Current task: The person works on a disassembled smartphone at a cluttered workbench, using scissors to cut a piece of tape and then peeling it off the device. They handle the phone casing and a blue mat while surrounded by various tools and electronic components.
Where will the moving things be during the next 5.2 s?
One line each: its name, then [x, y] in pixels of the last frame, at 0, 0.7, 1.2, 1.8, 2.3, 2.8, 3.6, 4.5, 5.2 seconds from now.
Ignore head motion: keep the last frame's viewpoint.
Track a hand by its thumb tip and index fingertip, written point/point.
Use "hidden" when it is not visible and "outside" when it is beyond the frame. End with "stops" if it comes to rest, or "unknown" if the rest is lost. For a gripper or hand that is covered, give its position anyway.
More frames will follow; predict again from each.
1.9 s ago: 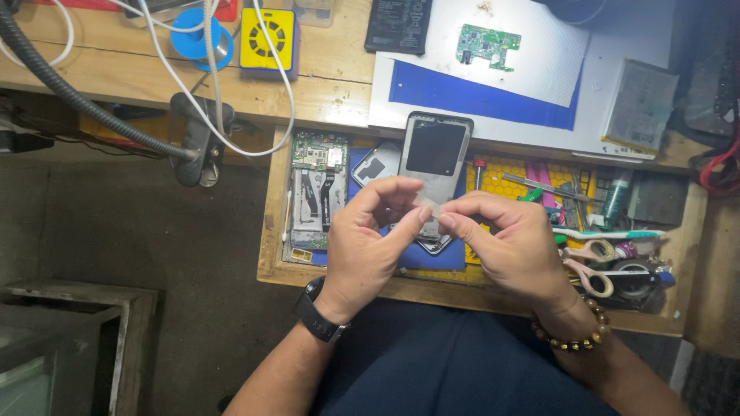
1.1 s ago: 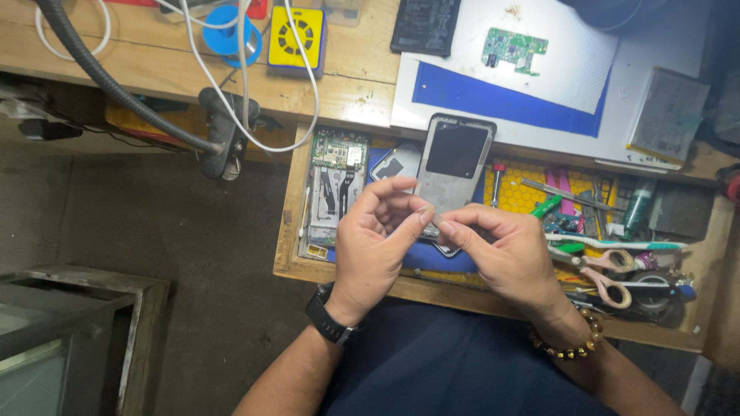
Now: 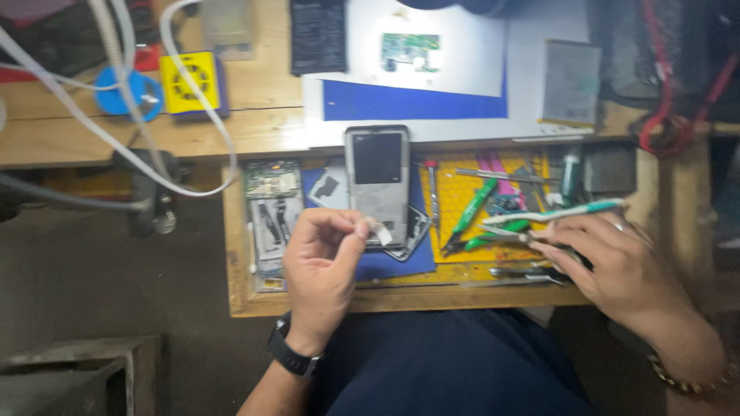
pink-handled scissors: [541, 240] [571, 227] [507, 207] [492, 209] [490, 208] [486, 207] [500, 232] [474, 256] [510, 252]
strip of translucent tape: [379, 232] [401, 224] [418, 235] [419, 238] [417, 236] [418, 234] hidden hidden [398, 252]
small square of tape: hidden hidden hidden hidden hidden hidden [398, 212] [396, 192] [386, 201]
left hand: [363, 228]/[349, 224] [392, 220]/[383, 197] [409, 237]/[399, 199] [414, 244]/[407, 196] [417, 242]/[414, 219] [417, 241]/[414, 220] [399, 234]/[397, 216] [400, 235]/[400, 230] [388, 245]/[379, 204]
right hand: [543, 254]/[550, 237] [600, 236]/[589, 205] [546, 233]/[515, 183] [530, 228]/[493, 188] [522, 224]/[490, 187] [520, 222]/[490, 189] [523, 265]/[505, 212] [498, 283]/[488, 242] [443, 233]/[438, 220]

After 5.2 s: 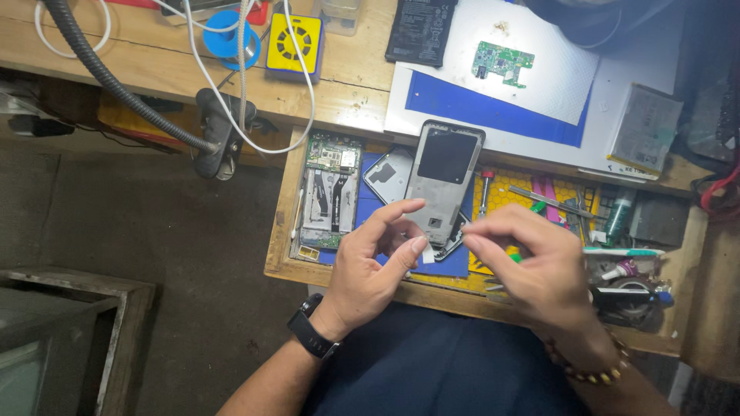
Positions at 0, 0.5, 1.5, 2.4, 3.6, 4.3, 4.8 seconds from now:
pink-handled scissors: [535, 278] [562, 280] stops
small square of tape: [428, 202] [423, 206] [414, 231] [414, 231] [415, 230] hidden hidden
left hand: [420, 244]/[420, 204] [415, 248]/[419, 209] [404, 233]/[407, 228] stops
right hand: [474, 246]/[472, 232] [434, 211]/[428, 205] [421, 235]/[424, 229] [416, 236]/[420, 230] [424, 241]/[420, 225] [432, 256]/[416, 226] [438, 247]/[418, 219]

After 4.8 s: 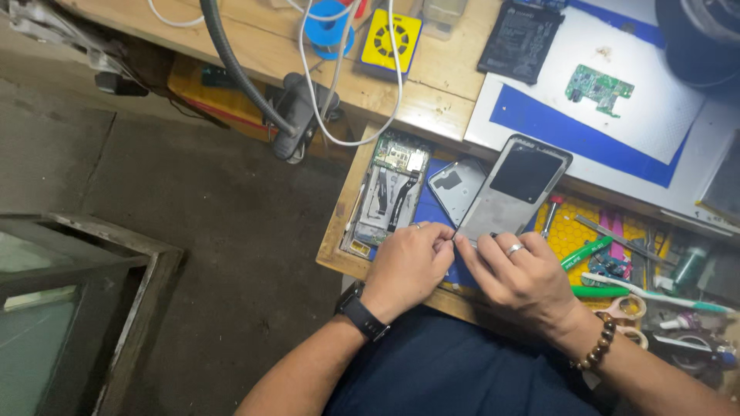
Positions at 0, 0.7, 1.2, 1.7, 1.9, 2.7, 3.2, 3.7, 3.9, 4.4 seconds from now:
strip of translucent tape: hidden hidden [424, 262] [473, 289] [475, 290] [480, 312] [483, 311] [475, 308] [471, 303] [459, 276]
left hand: [450, 242]/[450, 237] [435, 241]/[436, 236] [425, 237]/[427, 227] [454, 274]/[473, 233] [457, 277]/[478, 234] [471, 317]/[476, 296] [471, 311]/[477, 303] [466, 305]/[470, 296] [462, 301]/[459, 294] [447, 274]/[448, 266]
right hand: [479, 263]/[462, 232] [462, 261]/[451, 235] [548, 243]/[548, 225] [489, 298]/[492, 273] [479, 291]/[484, 275] [493, 319]/[496, 313] [486, 330]/[498, 291] [485, 313]/[487, 305] [483, 311]/[485, 305] [469, 285]/[470, 282]

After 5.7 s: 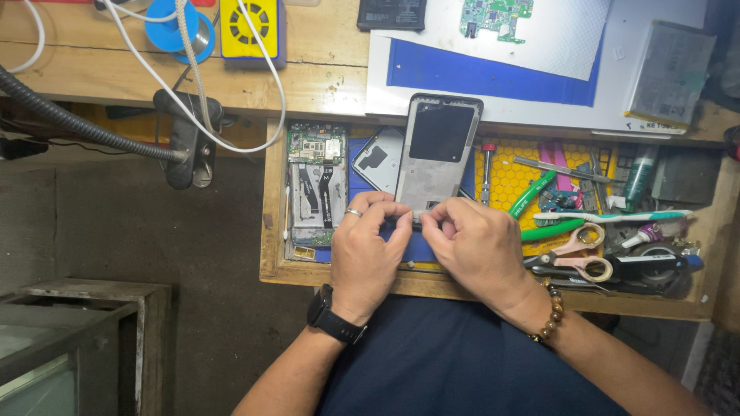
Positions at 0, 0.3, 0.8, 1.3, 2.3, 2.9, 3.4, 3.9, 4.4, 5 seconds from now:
pink-handled scissors: [569, 255] [569, 255] [569, 255] [569, 255] [569, 255] [561, 255] [556, 256] [526, 267] [500, 277] [508, 269]
gray phone frame with black patch: [436, 161] [436, 161] [436, 160] [436, 159] [428, 160] [424, 159] [425, 160] [427, 161] [429, 174] [423, 181]
strip of translucent tape: [417, 216] [417, 217] [421, 219] [420, 221] [418, 223] [427, 228] [419, 225] [419, 225] [435, 238] [447, 241]
left hand: [406, 216]/[403, 209] [407, 214]/[402, 210] [407, 212]/[396, 201] [408, 212]/[385, 184] [407, 213]/[386, 180] [399, 234]/[423, 214] [408, 232]/[410, 220] [392, 204]/[373, 169] [413, 220]/[409, 196] [428, 232]/[414, 200]
right hand: [423, 217]/[435, 216] [422, 218]/[435, 217] [445, 203]/[449, 210] [434, 229]/[440, 217] [488, 220]/[488, 218] [595, 279]/[585, 244] [588, 274]/[556, 234] [537, 297]/[533, 257] [495, 313]/[507, 262] [501, 305]/[510, 259]

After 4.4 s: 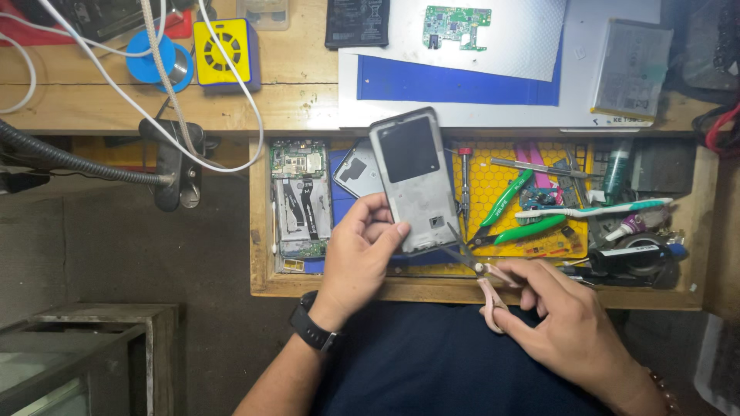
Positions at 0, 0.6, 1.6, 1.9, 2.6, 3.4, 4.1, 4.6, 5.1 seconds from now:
pink-handled scissors: [486, 277] [489, 270] [487, 267] [486, 266] [490, 268] [486, 267] [484, 263] [482, 264] [479, 267]
gray phone frame with black patch: [416, 180] [410, 187] [403, 188] [401, 186] [392, 189] [391, 189] stops
left hand: [404, 226]/[399, 202] [419, 237]/[404, 206] [416, 235]/[400, 212] [409, 232]/[392, 200] [424, 234]/[397, 194] [415, 230]/[391, 196] [416, 230]/[392, 195] [422, 233]/[393, 197] [426, 235]/[389, 202]
right hand: [493, 314]/[501, 262] [497, 306]/[503, 259] [495, 299]/[501, 261] [493, 302]/[501, 259] [497, 303]/[503, 257] [490, 302]/[502, 254] [485, 298]/[502, 250] stops

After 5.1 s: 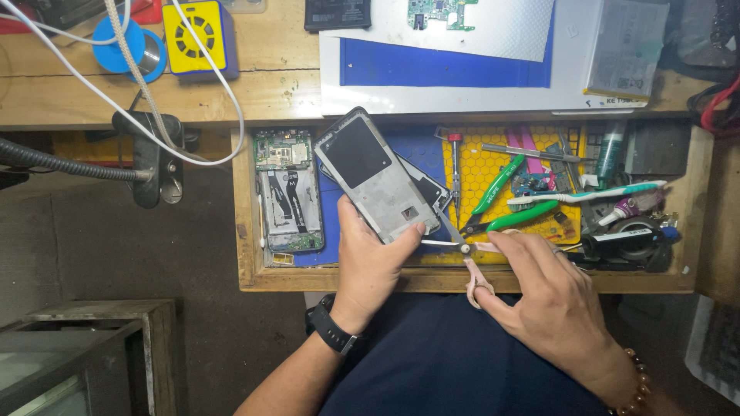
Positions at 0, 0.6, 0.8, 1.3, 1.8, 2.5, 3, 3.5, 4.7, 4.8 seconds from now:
pink-handled scissors: [472, 255] [561, 213] [549, 208] [564, 214] stops
gray phone frame with black patch: [377, 177] [378, 175] [372, 173] [387, 176] [388, 175] [376, 203] [373, 207] [373, 207] [366, 194] [367, 194]
left hand: [419, 224]/[381, 192] [407, 226]/[379, 186] [402, 227]/[376, 186] [413, 229]/[386, 182] [418, 231]/[392, 189] [417, 240]/[402, 222] [417, 241]/[405, 222] [416, 240]/[404, 221] [407, 236]/[382, 198] [408, 234]/[383, 197]
right hand: [477, 289]/[494, 234] [584, 237]/[591, 203] [548, 235]/[549, 220] [435, 240]/[444, 223] [438, 233]/[443, 227] [441, 223]/[447, 212] [437, 222]/[444, 214] [436, 222]/[443, 213] [436, 213]/[432, 197] [436, 211]/[432, 196]

